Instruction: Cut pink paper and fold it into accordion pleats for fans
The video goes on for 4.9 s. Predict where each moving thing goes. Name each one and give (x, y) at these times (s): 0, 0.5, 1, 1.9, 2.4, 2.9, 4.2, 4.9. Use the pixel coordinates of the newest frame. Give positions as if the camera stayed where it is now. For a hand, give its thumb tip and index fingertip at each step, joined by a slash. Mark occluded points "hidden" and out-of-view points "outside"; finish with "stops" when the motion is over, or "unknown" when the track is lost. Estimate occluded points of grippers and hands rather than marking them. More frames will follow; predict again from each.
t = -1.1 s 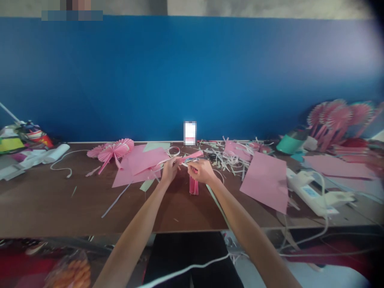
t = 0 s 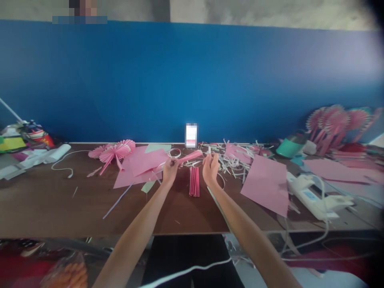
pleated pink paper strip: (190, 157) (194, 155) (194, 155) (186, 162) (181, 164) (190, 162) (190, 158) (189, 158)
white tape roll: (209, 153) (212, 155) (205, 155) (191, 160) (193, 159) (212, 151) hidden hidden
left hand: (179, 161)/(180, 161) (183, 162)/(181, 161) (187, 167)/(188, 167) (189, 163)/(190, 161) (172, 157)/(172, 155) (180, 162)/(181, 160) (184, 164)/(184, 161) (185, 164)/(186, 162)
right hand: (209, 156)/(206, 156) (203, 155)/(210, 154) (198, 156)/(202, 156) (187, 166)/(193, 164) (189, 167)/(192, 163) (203, 156)/(205, 156) (189, 166)/(190, 168) (190, 165)/(191, 168)

